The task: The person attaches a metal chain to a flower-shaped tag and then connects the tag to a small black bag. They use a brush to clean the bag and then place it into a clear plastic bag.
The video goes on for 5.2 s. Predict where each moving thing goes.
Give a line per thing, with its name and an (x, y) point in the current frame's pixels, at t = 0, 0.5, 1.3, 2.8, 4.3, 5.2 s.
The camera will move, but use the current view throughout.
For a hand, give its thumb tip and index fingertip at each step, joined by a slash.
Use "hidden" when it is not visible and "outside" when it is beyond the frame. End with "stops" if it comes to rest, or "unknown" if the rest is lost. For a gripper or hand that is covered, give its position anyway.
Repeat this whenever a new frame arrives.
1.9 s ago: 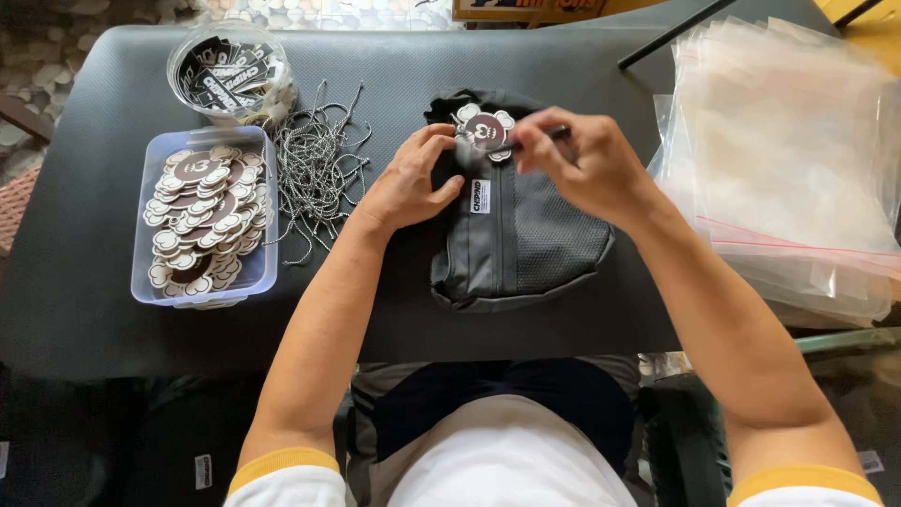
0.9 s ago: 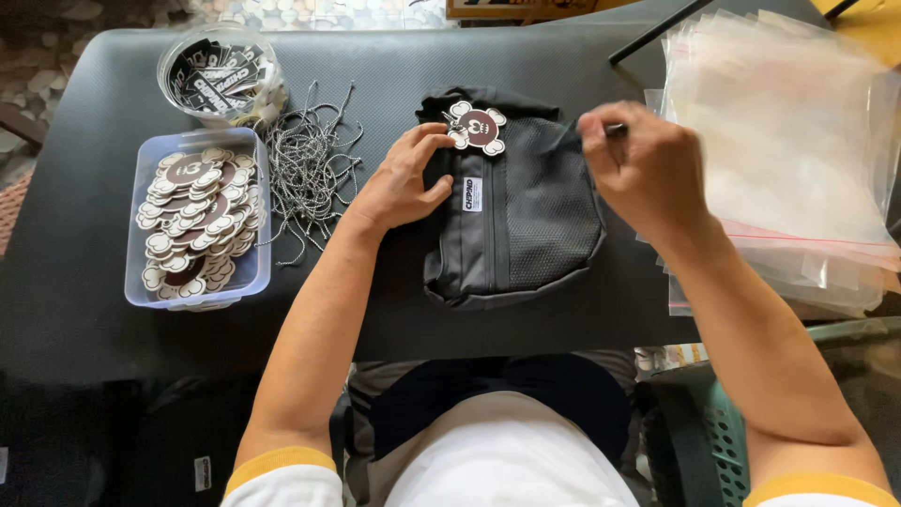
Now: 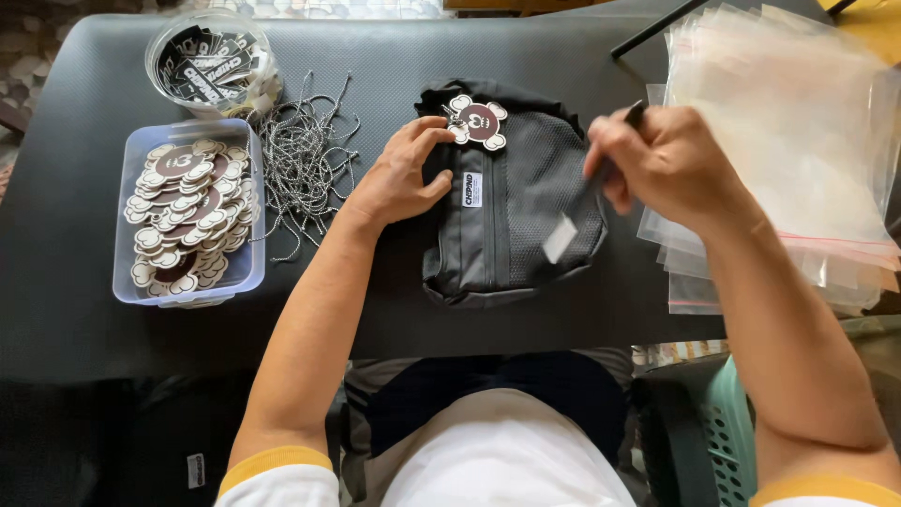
black brush with silver band: (587, 197) (619, 93) (585, 83) (586, 142) (614, 102) (614, 102)
left hand: (445, 175)/(454, 141) (449, 180)/(452, 140) (452, 180)/(455, 141) (449, 179)/(456, 137) (433, 98)/(424, 84) (469, 106)/(455, 100)
right hand: (596, 128)/(590, 177) (607, 106)/(606, 89) (597, 106)/(594, 82) (622, 114)/(591, 133) (539, 109)/(545, 98) (549, 89)/(554, 81)

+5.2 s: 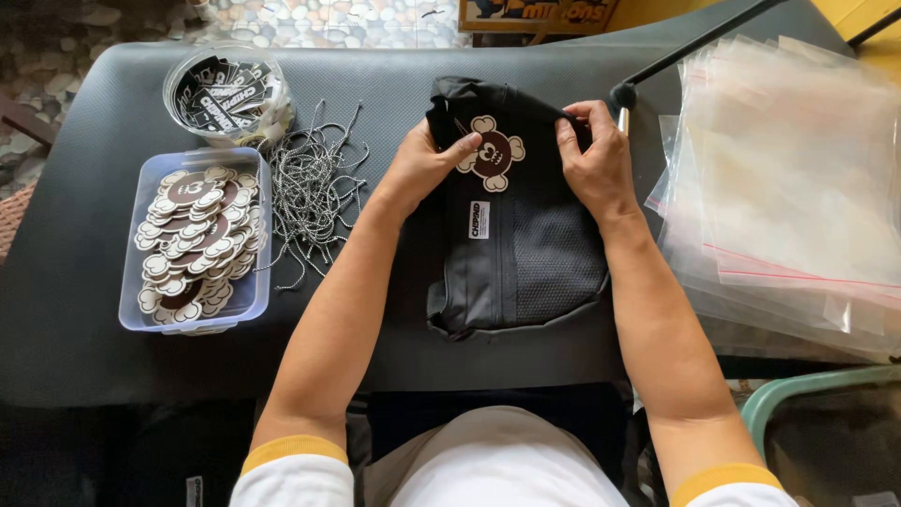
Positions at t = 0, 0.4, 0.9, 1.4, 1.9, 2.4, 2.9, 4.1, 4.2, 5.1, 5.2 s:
small black bag with flower-shaped tag: (518, 211) (519, 211) (521, 217) (531, 234) (537, 249) (537, 252) (531, 260) stops
clear plastic zip bag: (791, 166) (791, 166) (791, 166) (791, 166) (801, 169) (808, 167) (607, 182) (494, 99) (504, 97) (499, 101) (494, 100)
left hand: (480, 135)/(466, 128) (482, 136)/(467, 127) (478, 139)/(467, 130) (482, 153)/(469, 153) (489, 166)/(477, 166) (469, 121)/(439, 139) (486, 148)/(491, 182) (434, 95)/(392, 81) (459, 107)/(425, 73) (454, 127)/(464, 124) (445, 128)/(457, 119)
right hand: (561, 120)/(566, 112) (558, 121)/(560, 108) (549, 131)/(554, 118) (625, 152)/(637, 152) (730, 276)/(737, 262) (835, 169)/(841, 177) (480, 239)/(461, 234) (532, 141)/(534, 142) (535, 143)/(536, 138) (560, 147)/(556, 137) (566, 151)/(560, 138)

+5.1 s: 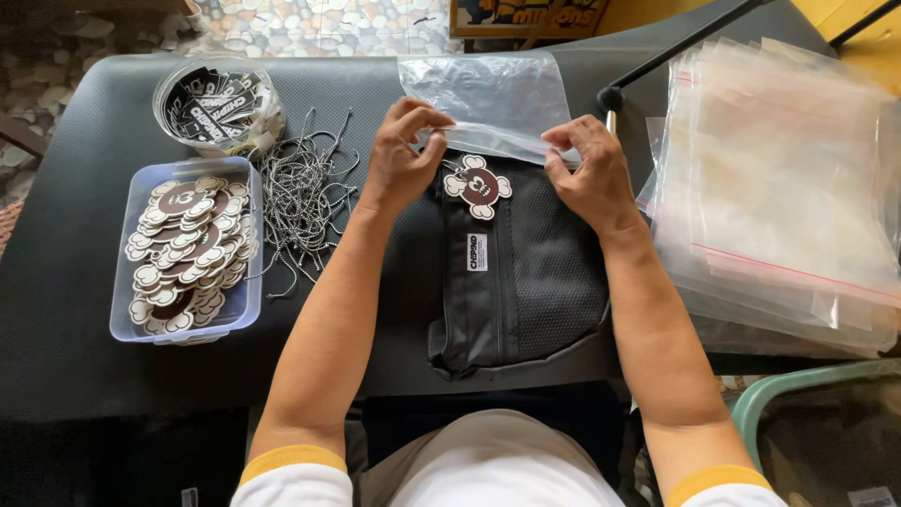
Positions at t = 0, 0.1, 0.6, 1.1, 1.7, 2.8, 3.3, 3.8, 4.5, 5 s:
small black bag with flower-shaped tag: (521, 261) (521, 261) (521, 261) (521, 261) (521, 261) (516, 254) (516, 252) (517, 239) (500, 224) (498, 225)
left hand: (442, 132)/(452, 129) (433, 133)/(445, 125) (425, 126)/(429, 123) (420, 129)/(421, 113) (421, 134)/(408, 107) (417, 133)/(412, 116) (419, 126)/(416, 122) (418, 129)/(420, 123) (446, 145)/(448, 137) (441, 153)/(436, 134)
right hand: (548, 150)/(544, 141) (554, 154)/(548, 142) (583, 119)/(576, 115) (566, 130)/(567, 103) (563, 137)/(562, 118) (546, 151)/(554, 149) (553, 151)/(561, 151) (566, 146)/(571, 151) (564, 138)/(580, 122) (556, 143)/(562, 136)

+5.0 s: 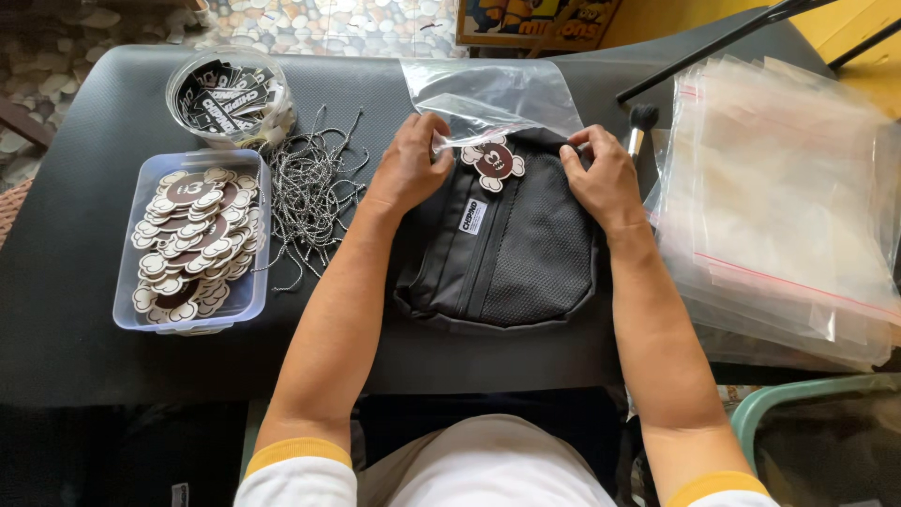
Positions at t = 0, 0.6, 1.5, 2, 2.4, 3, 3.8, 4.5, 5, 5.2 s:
small black bag with flower-shaped tag: (510, 225) (495, 220) (490, 221) (491, 220) (491, 220) (492, 217) (499, 208) (504, 203) stops
left hand: (450, 155)/(447, 136) (447, 141)/(446, 137) (437, 145)/(436, 139) (426, 157)/(424, 143) (426, 159)/(423, 140) (424, 151)/(423, 133) (432, 159)/(430, 140) (445, 161)/(430, 136) (446, 160)/(434, 132) (451, 169)/(437, 132)
right hand: (564, 149)/(570, 143) (572, 147)/(582, 127) (555, 155)/(561, 150) (570, 160)/(578, 153) (569, 178)/(588, 138) (567, 158)/(575, 155) (568, 149)/(593, 148) (562, 169)/(586, 127) (571, 155)/(585, 131) (557, 158)/(581, 130)

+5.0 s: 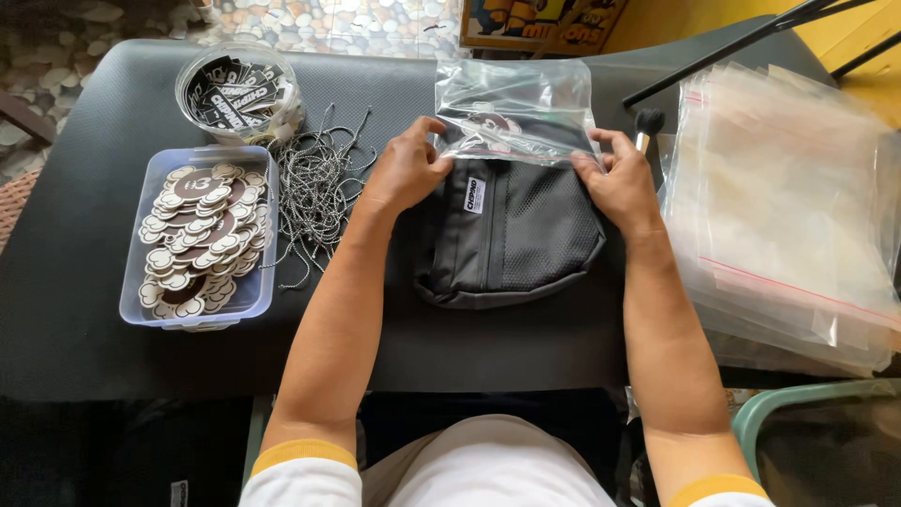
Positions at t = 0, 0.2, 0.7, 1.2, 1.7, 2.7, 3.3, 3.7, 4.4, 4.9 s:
small black bag with flower-shaped tag: (514, 203) (512, 203) (509, 201) (515, 169) (509, 150) (505, 201) (502, 195) (501, 192) (499, 165) (492, 151)
clear plastic zip bag: (514, 113) (513, 114) (515, 117) (510, 118) (503, 112) (504, 152) (500, 149) (501, 149) (497, 142) (490, 137)
left hand: (453, 161)/(442, 133) (458, 170)/(445, 134) (454, 171)/(441, 135) (445, 177)/(443, 140) (447, 182)/(450, 144) (428, 237)/(421, 193) (424, 237)/(425, 195) (422, 236)/(422, 195) (433, 233)/(425, 230) (427, 239)/(423, 231)
right hand: (577, 159)/(591, 136) (564, 161)/(587, 134) (525, 283)/(536, 243) (530, 256)/(529, 247) (536, 235)/(567, 157) (527, 291)/(525, 289) (544, 276)/(547, 274) (542, 280)/(544, 280) (538, 248)/(544, 230) (531, 235)/(539, 206)

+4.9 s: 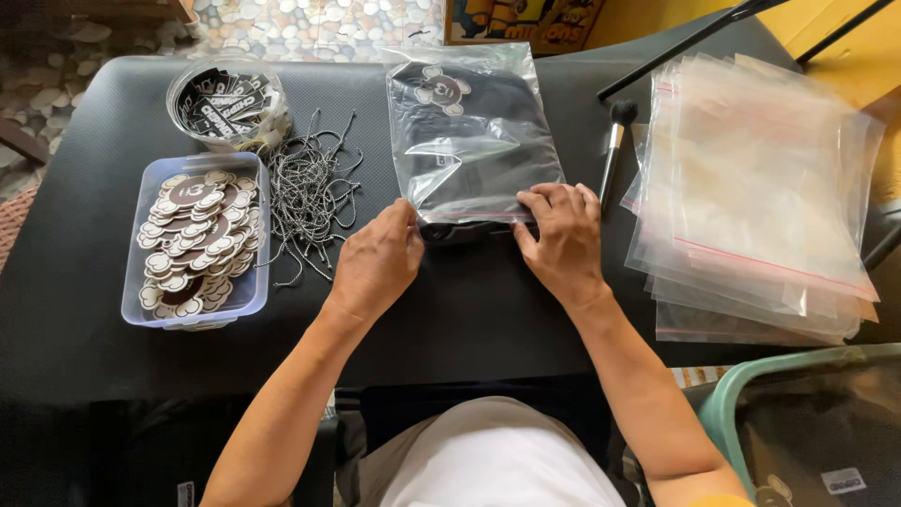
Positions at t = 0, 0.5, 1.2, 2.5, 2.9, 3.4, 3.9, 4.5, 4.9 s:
clear plastic zip bag: (470, 135) (475, 148) (475, 158) (481, 159) stops
left hand: (415, 235)/(411, 227) (442, 270)/(419, 225) (430, 245)/(424, 241) (407, 259)/(411, 253) (464, 266)/(475, 240) (523, 257)/(515, 259) (524, 253)/(522, 254) (525, 257)/(521, 257) (537, 261)/(519, 260)
right hand: (516, 228)/(522, 199) (523, 236)/(529, 229) (519, 237)/(535, 213) (581, 238)/(579, 211) (582, 237)/(576, 217) (579, 243)/(583, 214) (590, 239)/(586, 216) (577, 261)/(568, 250) (576, 264)/(570, 253)

